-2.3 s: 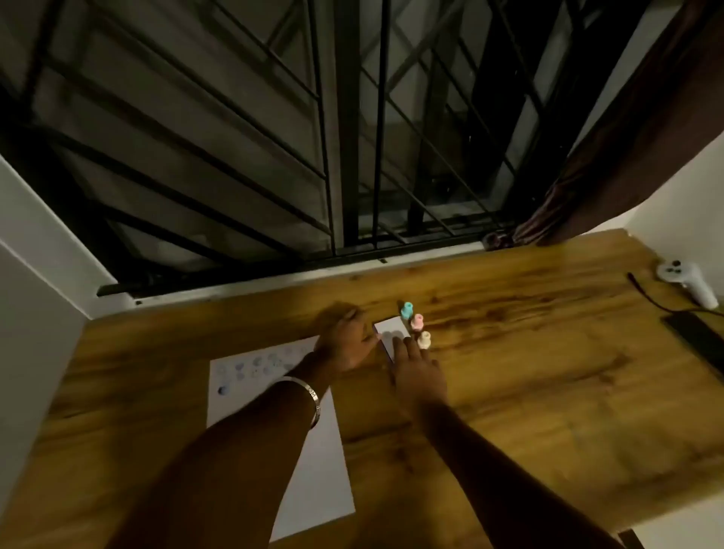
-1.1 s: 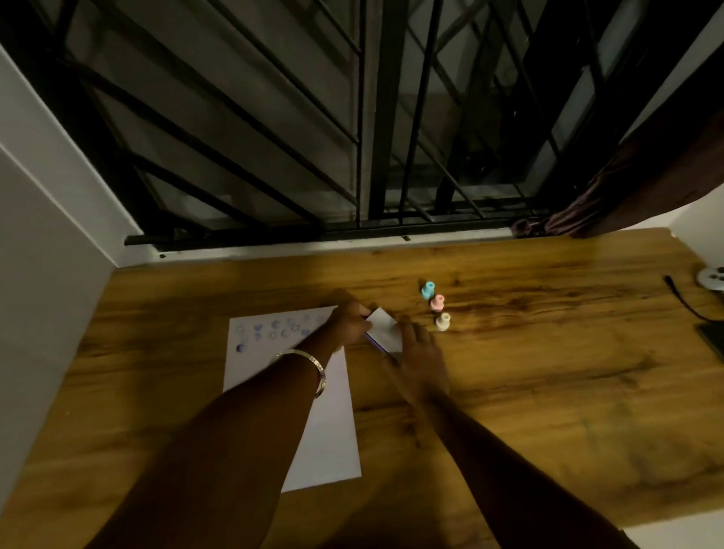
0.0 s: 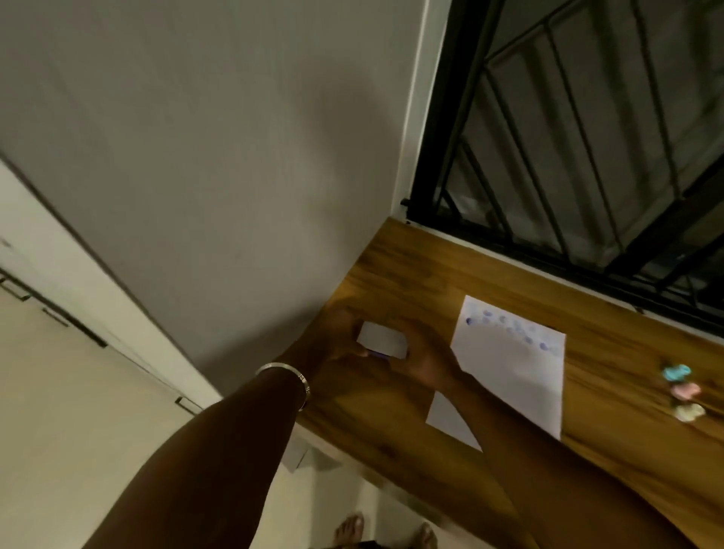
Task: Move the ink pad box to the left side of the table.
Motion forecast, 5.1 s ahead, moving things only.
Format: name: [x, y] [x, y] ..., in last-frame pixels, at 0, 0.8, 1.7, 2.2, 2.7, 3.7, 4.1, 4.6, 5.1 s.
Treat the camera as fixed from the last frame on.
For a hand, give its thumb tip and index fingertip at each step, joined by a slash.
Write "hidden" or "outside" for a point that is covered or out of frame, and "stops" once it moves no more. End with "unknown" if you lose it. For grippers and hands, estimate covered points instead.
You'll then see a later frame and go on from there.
ink pad box with white lid: [382, 341] [368, 351] [369, 342] [369, 343] [374, 343] stops
left hand: [368, 354]/[368, 320] [358, 353]/[344, 345] [349, 361]/[344, 333] [351, 362]/[342, 335] [359, 346]/[353, 330] [384, 371]/[355, 333] [388, 371]/[357, 336] [387, 368]/[353, 338] [408, 323]/[394, 292]
right hand: [383, 360]/[389, 319] [383, 351]/[379, 335] [389, 330]/[391, 330] [390, 334]/[392, 326] [395, 335]/[396, 327] [406, 334]/[404, 339] [405, 335]/[405, 334] [403, 339]/[405, 325] [463, 327]/[462, 318]

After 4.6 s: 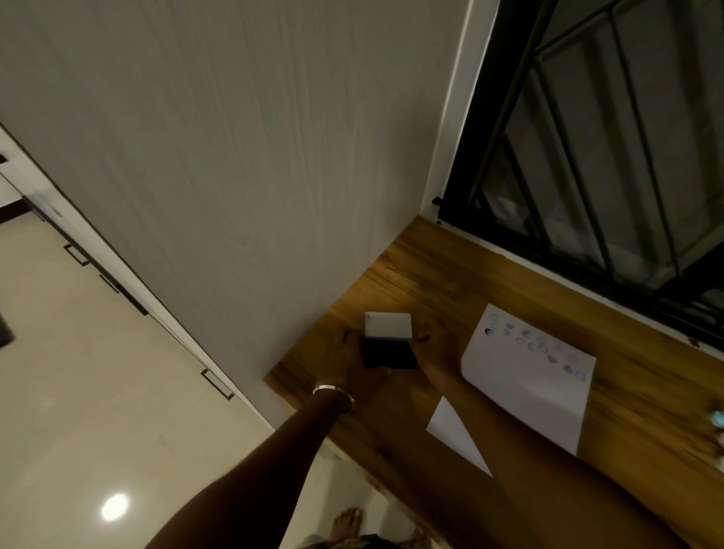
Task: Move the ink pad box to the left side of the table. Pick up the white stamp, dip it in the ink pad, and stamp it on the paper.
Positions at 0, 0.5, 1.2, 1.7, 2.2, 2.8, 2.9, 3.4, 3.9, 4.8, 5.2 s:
white stamp: outside outside outside outside [650, 402] [443, 330] [425, 326] [394, 347] [392, 349] [509, 343] [500, 338]
left hand: [392, 369]/[362, 334] [419, 326]/[409, 292] [606, 411]/[599, 381] [689, 450]/[680, 432] [646, 408]/[645, 403] [448, 346]/[441, 331] [430, 342]/[423, 326] [374, 312]/[366, 305] [378, 306]/[371, 314] [495, 387]/[481, 348] [500, 393]/[482, 350]
right hand: [413, 341]/[418, 328] [477, 338]/[478, 327] [682, 462]/[687, 447] outside [653, 400]/[657, 405] [439, 329]/[443, 331] [418, 325]/[424, 329] [393, 344]/[392, 341] [392, 346]/[394, 345] [508, 340]/[510, 335] [503, 336]/[503, 330]

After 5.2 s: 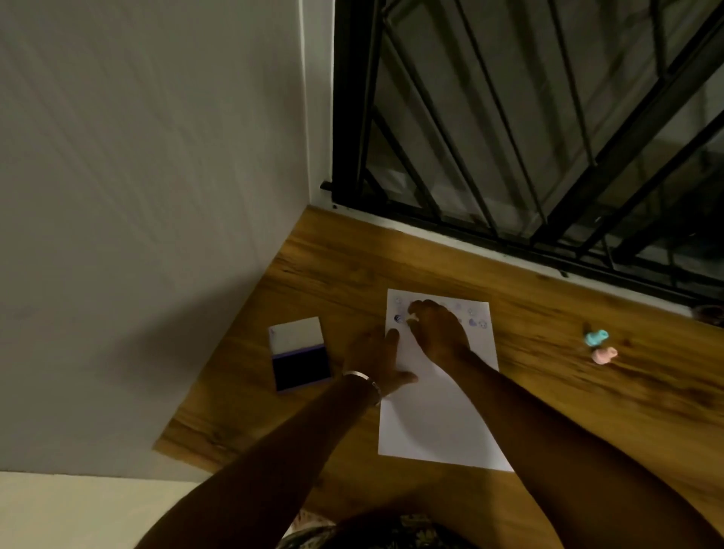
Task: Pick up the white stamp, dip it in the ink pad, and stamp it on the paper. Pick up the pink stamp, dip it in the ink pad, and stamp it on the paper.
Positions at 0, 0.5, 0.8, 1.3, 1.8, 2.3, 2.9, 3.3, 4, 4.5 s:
white stamp: [412, 318] [413, 316] [410, 315] [410, 316] [435, 332] [426, 343] [461, 350] [508, 351] [592, 378] [592, 378]
left hand: [420, 375]/[396, 335] [419, 374]/[397, 335] [419, 374]/[397, 334] [419, 374]/[396, 334] [391, 323]/[394, 332] [412, 326]/[425, 338] [460, 351]/[461, 350] [503, 350]/[507, 349] [566, 353]/[568, 360] [548, 347]/[564, 352]
right hand: [413, 316]/[412, 310] [414, 316]/[414, 309] [413, 316]/[414, 310] [410, 315]/[413, 308] [428, 334]/[432, 325] [425, 343]/[422, 335] [460, 350]/[457, 346] [506, 354]/[505, 340] [592, 377]/[596, 356] [616, 349]/[623, 346]

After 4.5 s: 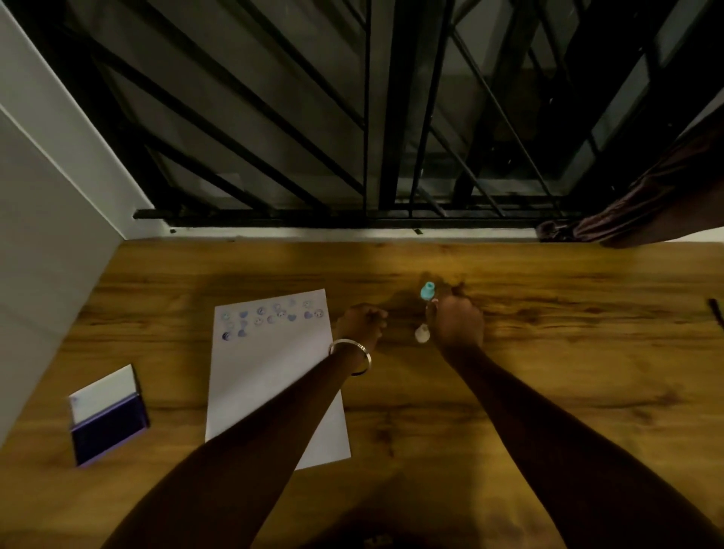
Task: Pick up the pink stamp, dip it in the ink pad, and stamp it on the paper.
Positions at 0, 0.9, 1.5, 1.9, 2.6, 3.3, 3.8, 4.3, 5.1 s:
pink stamp: [432, 306] [204, 342] [119, 414] [124, 416] [240, 339] [254, 327] [255, 326] [254, 323] [263, 335]
left hand: [377, 317]/[388, 317] [166, 343]/[186, 352] [11, 397]/[36, 417] [27, 380]/[47, 406] [154, 341]/[177, 358] [215, 343]/[216, 367] [221, 346]/[219, 364] [214, 336]/[222, 349] [260, 339]/[259, 332]
right hand: [433, 299]/[442, 292] [182, 352]/[189, 347] [96, 417]/[108, 417] [104, 413]/[111, 412] [219, 342]/[225, 339] [234, 324]/[244, 324] [231, 329]/[246, 317] [238, 324]/[245, 325] [239, 340]/[245, 338]

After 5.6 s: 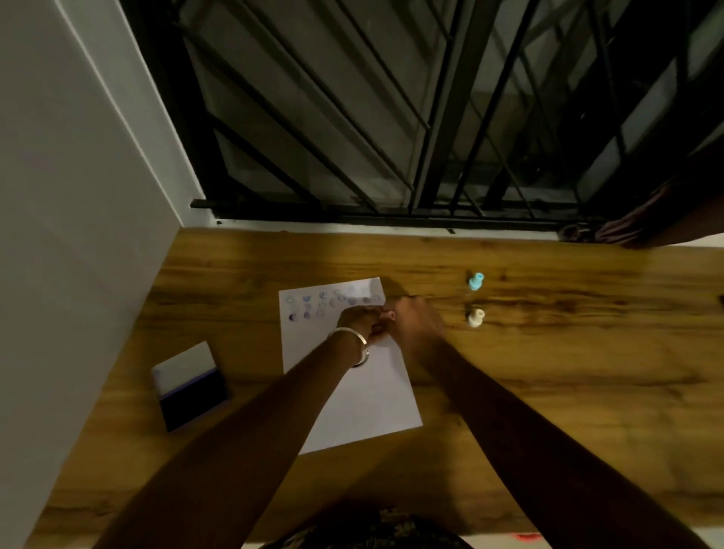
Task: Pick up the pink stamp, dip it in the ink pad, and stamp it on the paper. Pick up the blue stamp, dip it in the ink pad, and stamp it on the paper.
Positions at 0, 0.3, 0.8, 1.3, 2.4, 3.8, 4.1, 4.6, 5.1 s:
pink stamp: [388, 316] [423, 309] [461, 293] [466, 299] hidden [465, 302] stops
blue stamp: [476, 281] [476, 281] [476, 281] [476, 281] [408, 273] [205, 386] [203, 387] [279, 329] [342, 309]
left hand: [392, 317]/[391, 315] [423, 308]/[420, 308] [444, 303]/[442, 308] [459, 303]/[458, 302] [393, 279]/[394, 280] [152, 337]/[161, 359] [159, 339]/[167, 358] [196, 316]/[209, 333] [291, 319]/[286, 322]
right hand: [390, 316]/[391, 314] [423, 308]/[419, 306] [463, 291]/[463, 297] [468, 294]/[471, 299] [408, 267]/[411, 268] [189, 390]/[193, 382] [186, 393]/[191, 380] [265, 335]/[266, 325] [331, 314]/[334, 305]

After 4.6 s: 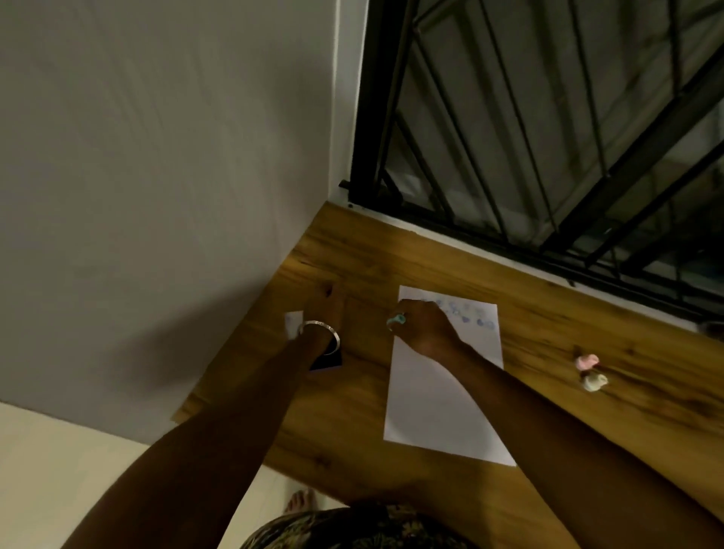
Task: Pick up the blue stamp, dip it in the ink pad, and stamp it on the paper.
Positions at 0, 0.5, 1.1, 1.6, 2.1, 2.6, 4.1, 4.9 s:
blue stamp: [396, 320] [455, 322] [447, 319] [443, 318] [456, 323] [482, 341] [578, 339] [582, 342]
left hand: [339, 284]/[345, 301] [415, 315]/[405, 316] [410, 345]/[408, 323] [410, 343]/[407, 322] [420, 310]/[423, 315] [479, 325]/[490, 332] [548, 339]/[543, 341] [484, 318]/[488, 321]
right hand: [391, 321]/[391, 313] [450, 324]/[452, 316] [448, 317]/[451, 310] [447, 316]/[447, 303] [452, 326]/[456, 318] [480, 341]/[481, 333] [581, 344]/[587, 333] [539, 321]/[544, 310]

